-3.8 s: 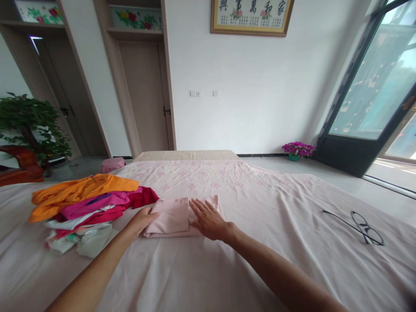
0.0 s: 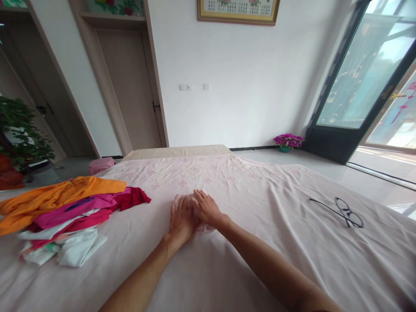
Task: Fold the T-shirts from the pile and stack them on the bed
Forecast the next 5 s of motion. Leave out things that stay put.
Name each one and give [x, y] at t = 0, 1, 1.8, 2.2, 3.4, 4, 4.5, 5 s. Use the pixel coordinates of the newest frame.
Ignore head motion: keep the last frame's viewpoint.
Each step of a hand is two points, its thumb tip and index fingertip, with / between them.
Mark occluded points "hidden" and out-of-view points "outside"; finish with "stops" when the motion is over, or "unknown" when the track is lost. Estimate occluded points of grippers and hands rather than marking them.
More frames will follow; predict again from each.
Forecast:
left hand: [199, 216]/[195, 201] [183, 228]/[189, 225] [180, 227]/[185, 225] [184, 232]/[188, 226] [181, 210]/[187, 208] [189, 215]/[189, 203] [179, 231]/[178, 210] [168, 220]/[168, 207]
right hand: [193, 203]/[191, 193] [217, 231]/[209, 213] [213, 223]/[208, 206] [222, 217]/[212, 204] [205, 218]/[198, 213] [195, 216]/[195, 202] unknown

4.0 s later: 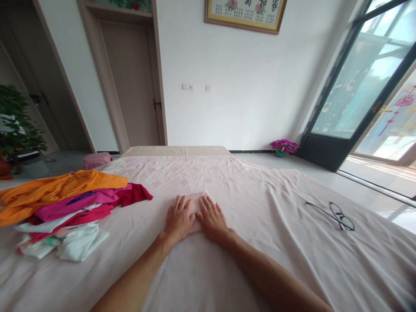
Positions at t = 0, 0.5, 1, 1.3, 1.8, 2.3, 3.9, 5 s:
pale pink T-shirt: [196, 210] [195, 213] [194, 210] [217, 191] [239, 184] stops
orange T-shirt: [58, 187] [58, 187] [58, 187] [58, 187] [58, 187] [58, 187] hidden [175, 211]
left hand: [192, 213]/[192, 201] [183, 228]/[182, 208] [172, 218]/[171, 205] [171, 220]/[171, 206] [172, 219]/[175, 207] [173, 220]/[179, 212] unknown

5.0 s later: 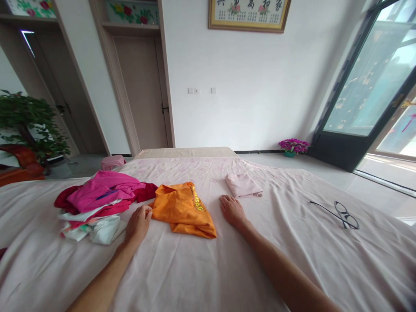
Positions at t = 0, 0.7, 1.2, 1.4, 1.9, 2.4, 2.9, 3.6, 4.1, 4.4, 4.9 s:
pale pink T-shirt: [243, 185] [243, 185] [243, 185] [243, 185] [243, 185] [245, 184] [252, 181] [247, 179] stops
pile of magenta, red and white clothes: [101, 203] [101, 203] [100, 200] [98, 199] [74, 199] [89, 192] stops
left hand: [150, 212]/[151, 211] [178, 213]/[177, 210] [154, 204]/[158, 197] [136, 199]/[144, 194] [117, 202]/[123, 195] [153, 208]/[157, 201] [153, 208]/[156, 201] [141, 189]/[144, 189] unknown
right hand: [222, 203]/[220, 200] [198, 223]/[196, 199] [194, 223]/[191, 216] [193, 224]/[189, 215] [193, 226]/[189, 214] [232, 193]/[231, 179] [244, 186]/[237, 177] [217, 182]/[214, 182] [214, 190]/[213, 186] [218, 190]/[215, 190] [219, 190]/[213, 188]

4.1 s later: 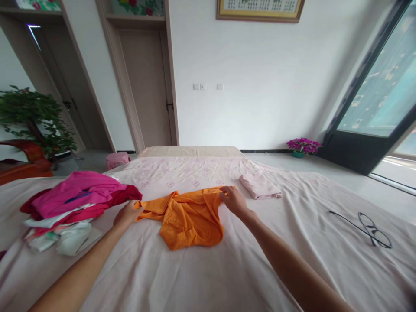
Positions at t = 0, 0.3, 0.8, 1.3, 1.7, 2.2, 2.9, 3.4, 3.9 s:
orange T-shirt: [187, 217] [185, 216] [185, 216] [183, 215] [182, 211] [181, 141] [181, 197] [189, 208] [190, 207]
right hand: [222, 195]/[221, 190] [227, 196]/[223, 195] [228, 195]/[221, 193] [220, 198]/[220, 201] [239, 172]/[237, 177] [247, 119]/[244, 121] [246, 202]/[237, 205] [239, 181]/[237, 182] [228, 176]/[228, 176]

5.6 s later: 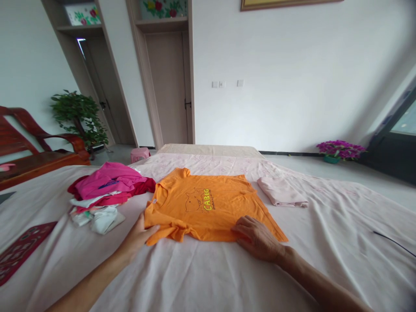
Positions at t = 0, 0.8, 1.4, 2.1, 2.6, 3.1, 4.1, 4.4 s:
orange T-shirt: [205, 205] [203, 208] [202, 207] [202, 207] [200, 203] [200, 191] [203, 204] [202, 204]
left hand: [161, 222]/[157, 211] [190, 208]/[192, 198] [173, 217]/[175, 204] [136, 242]/[151, 237] [149, 207]/[155, 203] [156, 195]/[151, 188] [163, 201]/[166, 199] [157, 188]/[155, 188]
right hand: [239, 238]/[233, 235] [219, 213]/[219, 198] [249, 203]/[254, 194] [268, 235]/[260, 236] [262, 214]/[259, 217] [254, 202]/[246, 193] [251, 215]/[243, 214] [253, 210]/[246, 207]

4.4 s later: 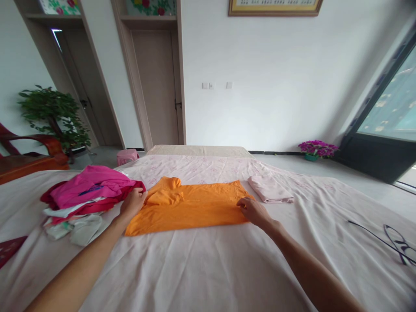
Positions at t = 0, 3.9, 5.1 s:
left hand: [148, 191]/[145, 191] [130, 235]/[132, 220] [175, 216]/[167, 202]
right hand: [245, 208]/[239, 206] [265, 211]/[261, 206] [218, 225]/[216, 209]

